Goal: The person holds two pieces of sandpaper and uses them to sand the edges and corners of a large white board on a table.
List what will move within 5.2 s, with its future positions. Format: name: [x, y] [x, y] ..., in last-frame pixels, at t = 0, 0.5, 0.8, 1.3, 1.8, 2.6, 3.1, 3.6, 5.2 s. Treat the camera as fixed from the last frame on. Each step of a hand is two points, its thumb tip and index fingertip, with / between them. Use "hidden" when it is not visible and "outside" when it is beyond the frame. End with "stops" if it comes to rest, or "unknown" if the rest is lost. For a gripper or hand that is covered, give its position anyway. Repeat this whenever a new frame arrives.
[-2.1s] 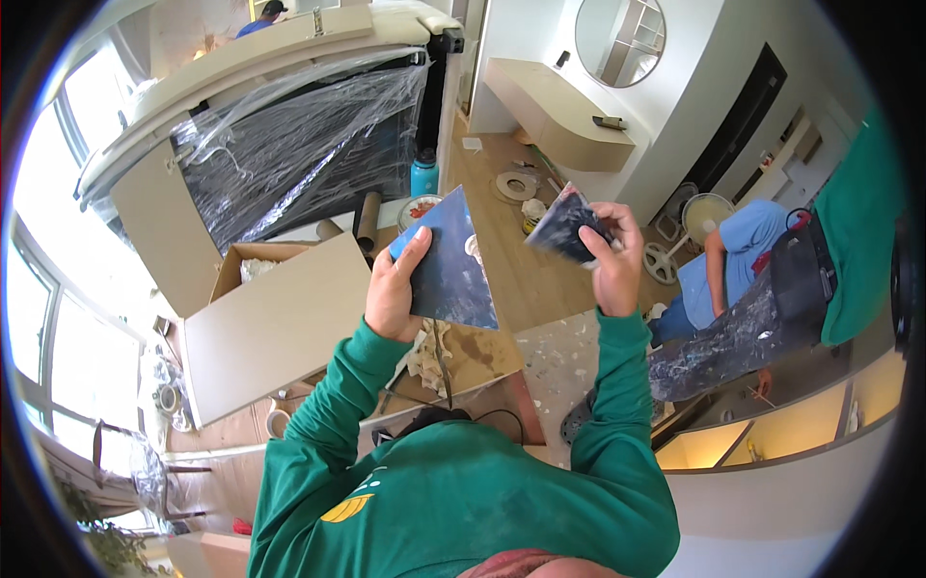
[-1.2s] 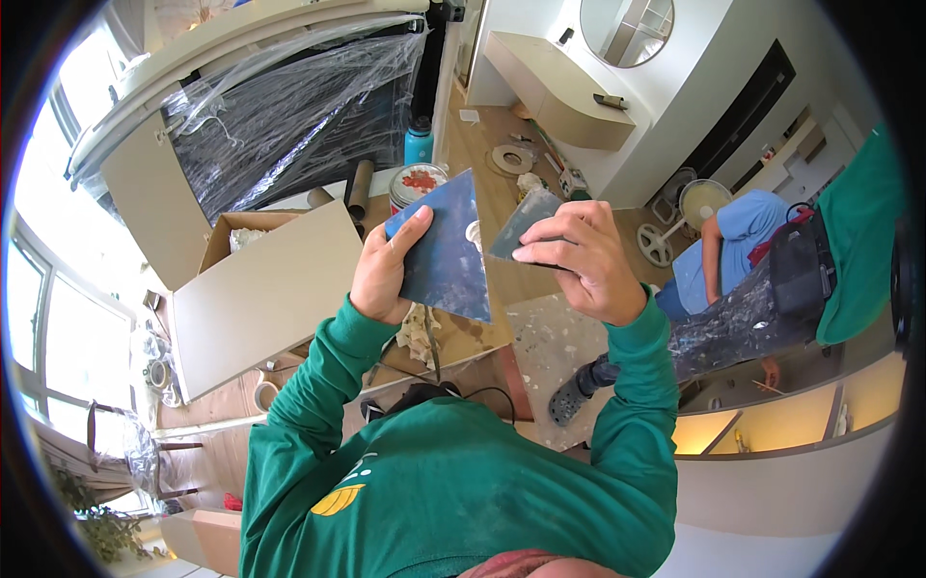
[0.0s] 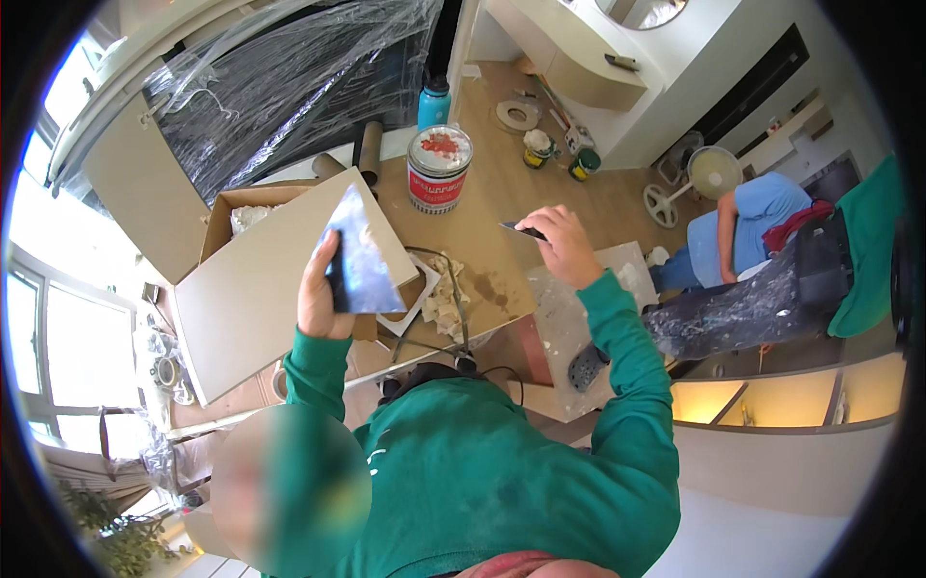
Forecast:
large blue steel scraper with putty: [362, 260] [294, 361] [331, 378] [336, 437] [341, 459] [255, 386] hidden hidden [343, 347]
smaller steel scraper with pale grip: [525, 230] [504, 226] [501, 239] [481, 279] [481, 279] [473, 276] [468, 275] [475, 289] [474, 136]
round can lid with red smears: [440, 149] [440, 149] [440, 149] [440, 149] [431, 141] [445, 240] [452, 244] stops
left hand: [328, 236]/[346, 224] [269, 356]/[274, 346] [306, 379]/[308, 369] [319, 450]/[317, 437] [323, 473]/[320, 458] [237, 388]/[240, 374] [245, 310]/[253, 301] [253, 321]/[259, 316] [317, 362]/[320, 349]
right hand: [543, 243]/[524, 230] [487, 243]/[481, 236] [502, 254]/[493, 248] [452, 179]/[464, 133] [428, 169]/[437, 111] [435, 255]/[453, 227] [468, 283]/[485, 261] [473, 275]/[481, 272] [476, 127]/[476, 126]

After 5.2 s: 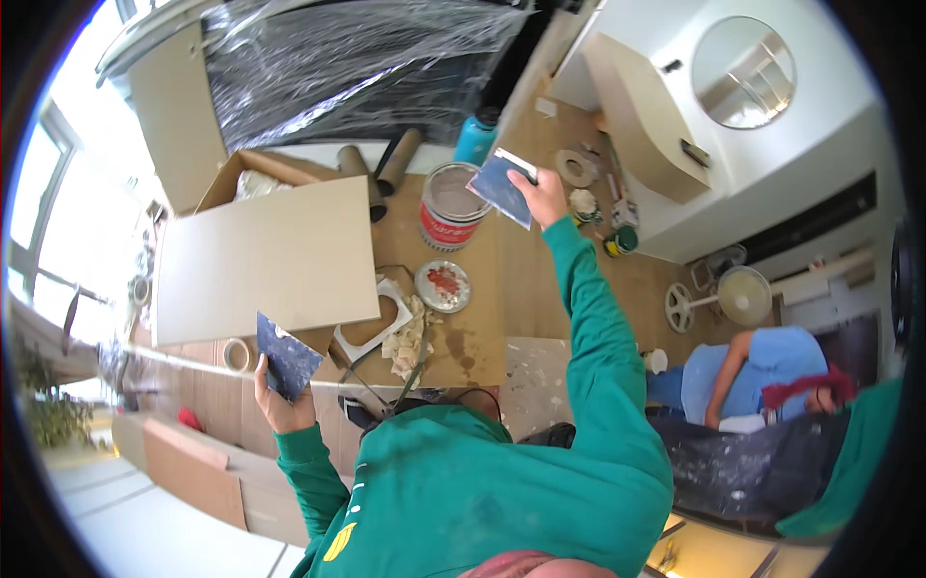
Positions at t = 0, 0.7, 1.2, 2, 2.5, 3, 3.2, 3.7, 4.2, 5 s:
large blue steel scraper with putty: [287, 357] [278, 415] [295, 379] [423, 250] [315, 365] [261, 430] [241, 432] [262, 440] [265, 469] [246, 447]
smaller steel scraper with pale grip: [502, 188] [440, 191] [473, 181] [539, 176] [390, 380] [286, 453] [311, 435] [340, 410] [270, 439] [260, 488]
left hand: [258, 361]/[265, 349] [259, 424]/[262, 411] [265, 392]/[272, 373] [384, 219]/[409, 221] [270, 326]/[301, 319] [215, 399]/[246, 395] [203, 412]/[228, 405] [229, 428]/[245, 417] [233, 454]/[253, 441] [216, 439]/[230, 426]
right hand: [510, 177]/[512, 175] [443, 193]/[448, 189] [463, 171]/[468, 168] [559, 166]/[543, 154] [457, 371]/[424, 379] [351, 442]/[325, 454] [363, 421]/[353, 425] [363, 401]/[355, 379] [322, 440]/[267, 449] [281, 489]/[259, 451]

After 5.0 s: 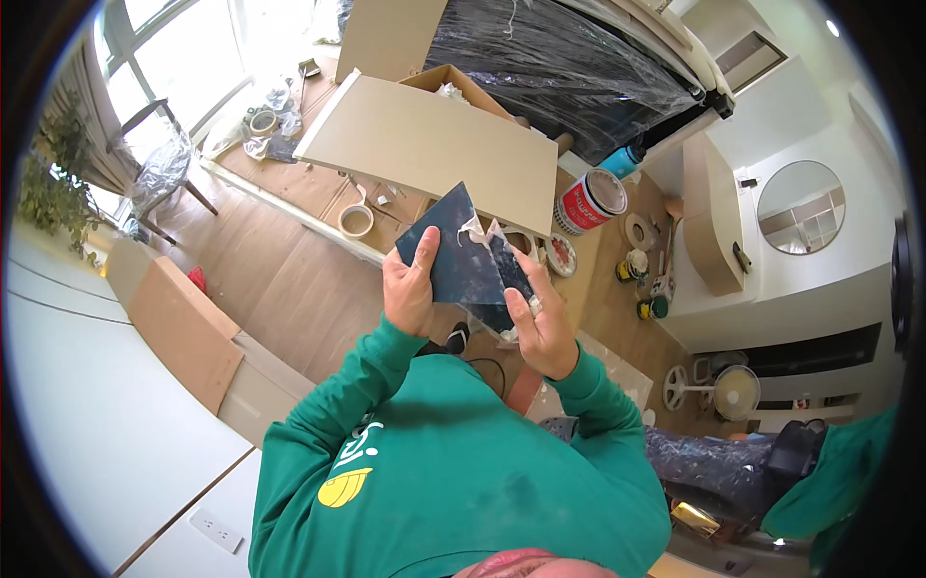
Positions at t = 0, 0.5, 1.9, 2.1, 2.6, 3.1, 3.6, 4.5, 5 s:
large blue steel scraper with putty: [456, 254] [444, 248] [547, 281] [552, 292] [515, 312] [507, 316] [499, 315] [511, 287] [418, 282]
smaller steel scraper with pale grip: [503, 277] [551, 275] [594, 277] [587, 270] [572, 264] [564, 263] [569, 258] [595, 241] [505, 224]
left hand: [429, 231]/[445, 232] [411, 232]/[423, 230] [543, 264]/[547, 264] [545, 271]/[549, 269] [504, 298]/[501, 293] [495, 302]/[494, 298] [487, 302]/[486, 297] [493, 273]/[497, 270] [393, 262]/[409, 263]
right hand: [513, 292]/[510, 249] [575, 275]/[564, 247] [590, 303]/[588, 290] [598, 291]/[588, 276] [583, 273]/[574, 263] [575, 274]/[567, 264] [577, 266]/[568, 258] [613, 253]/[595, 239] [524, 250]/[494, 245]

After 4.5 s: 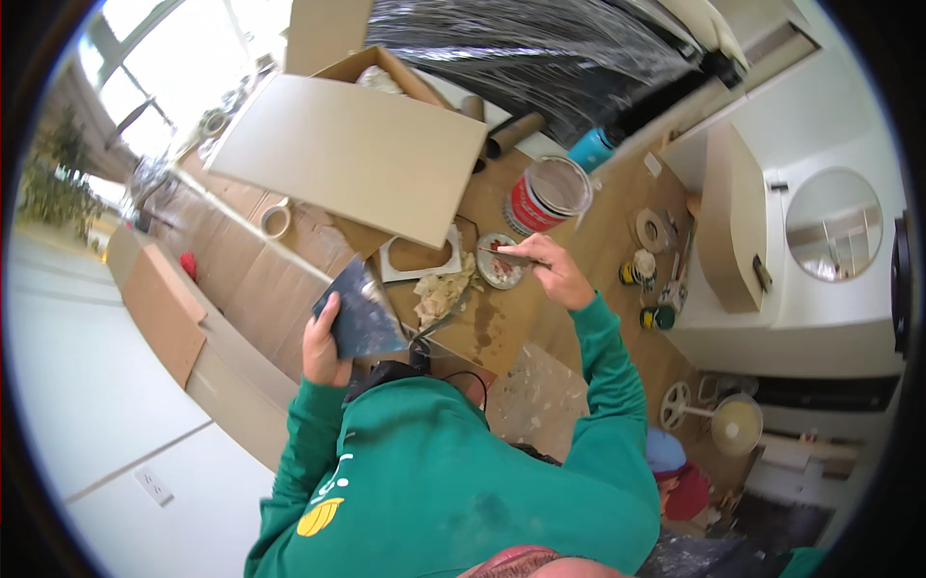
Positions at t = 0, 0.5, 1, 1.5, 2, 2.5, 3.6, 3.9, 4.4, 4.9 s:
large blue steel scraper with putty: [362, 312] [225, 310] [139, 299] [108, 224] [123, 143] [138, 122] [215, 276] [204, 264] [190, 262] [167, 246]
smaller steel scraper with pale grip: [506, 254] [279, 255] [127, 237] [111, 153] [125, 100] [152, 126] [209, 316] [195, 307] [181, 312] [157, 282]
left hand: [334, 296]/[350, 291] [202, 291]/[223, 290] [123, 285]/[137, 282] [94, 220]/[105, 217] [116, 136]/[124, 136] [136, 108]/[148, 107] [67, 200]/[76, 216] [53, 181]/[60, 196] [56, 152]/[52, 170] unknown
right hand: [535, 271]/[505, 252] [306, 286]/[267, 280] [144, 255]/[127, 264] [124, 158]/[107, 172] [129, 112]/[118, 114] [145, 150]/[149, 129] [207, 295]/[228, 273] [189, 298]/[213, 278] [175, 296]/[198, 281] [154, 270]/[176, 253]

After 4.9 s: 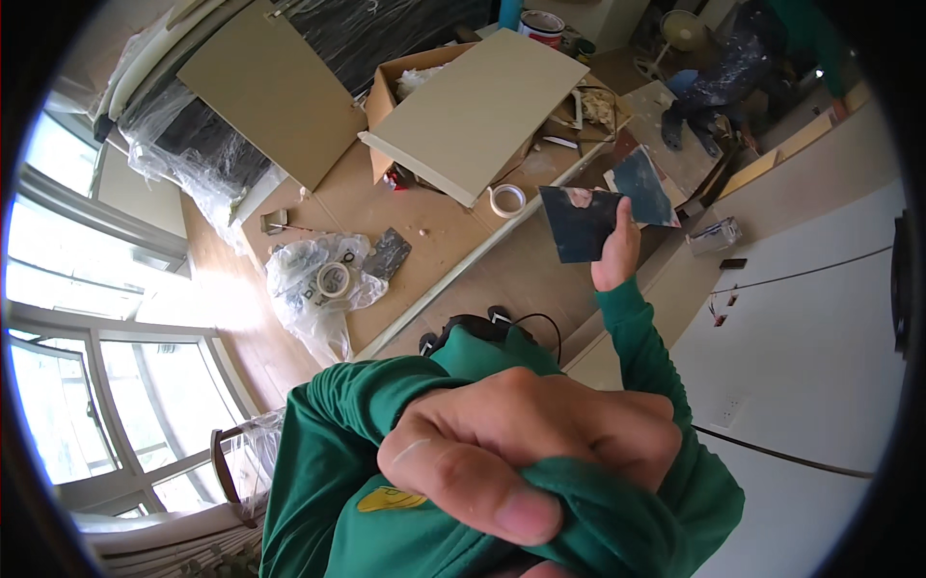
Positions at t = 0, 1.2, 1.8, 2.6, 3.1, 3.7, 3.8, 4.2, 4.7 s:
large blue steel scraper with putty: [582, 223] [496, 238] [374, 200] [432, 168] [427, 195] [424, 207] [414, 210] [399, 231] [403, 222]
smaller steel scraper with pale grip: [644, 188] [563, 182] [620, 146] [503, 140] [474, 246] [490, 128] [493, 136] [470, 143] [479, 159]
left hand: [480, 535]/[502, 534] [498, 273]/[496, 255] [339, 211]/[354, 192] [432, 183]/[444, 192] [398, 178]/[430, 166] [406, 190]/[411, 177] [400, 192]/[399, 178] [362, 207]/[387, 191] [385, 208]/[392, 197]
right hand: [630, 197]/[600, 197] [548, 202]/[520, 213] [619, 180]/[612, 176] [540, 129]/[523, 126] [503, 288]/[489, 291] [545, 170]/[489, 178] [537, 172]/[475, 179] [523, 173]/[455, 183] [529, 199]/[466, 206]

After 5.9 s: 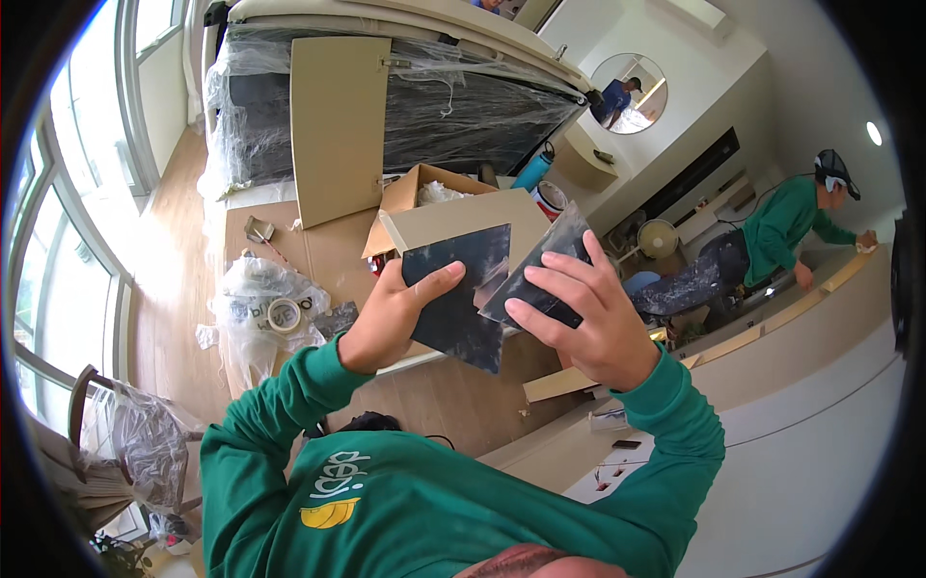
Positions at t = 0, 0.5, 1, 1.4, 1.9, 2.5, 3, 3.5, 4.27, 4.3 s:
large blue steel scraper with putty: [460, 295] [450, 249] [470, 250] [471, 245] [468, 277] [470, 290] [474, 291] [462, 277] [467, 288] [467, 288]
smaller steel scraper with pale grip: [541, 275] [576, 268] [524, 297] [542, 285] [578, 315] [572, 257] [570, 265] [566, 246] [569, 252] [578, 244]
left hand: [458, 268]/[460, 256] [419, 225]/[438, 225] [449, 230]/[459, 228] [445, 249]/[454, 244] [444, 245]/[462, 251] [475, 274]/[481, 262] [466, 260]/[468, 252] [462, 262]/[461, 249] stops
right hand: [546, 329]/[515, 312] [596, 287]/[604, 244] [525, 306]/[522, 266] [590, 277]/[580, 255] [578, 353]/[576, 317] [570, 294]/[545, 277] [563, 305]/[539, 286] [565, 298]/[535, 274] [566, 291]/[539, 273] [575, 285]/[548, 265]

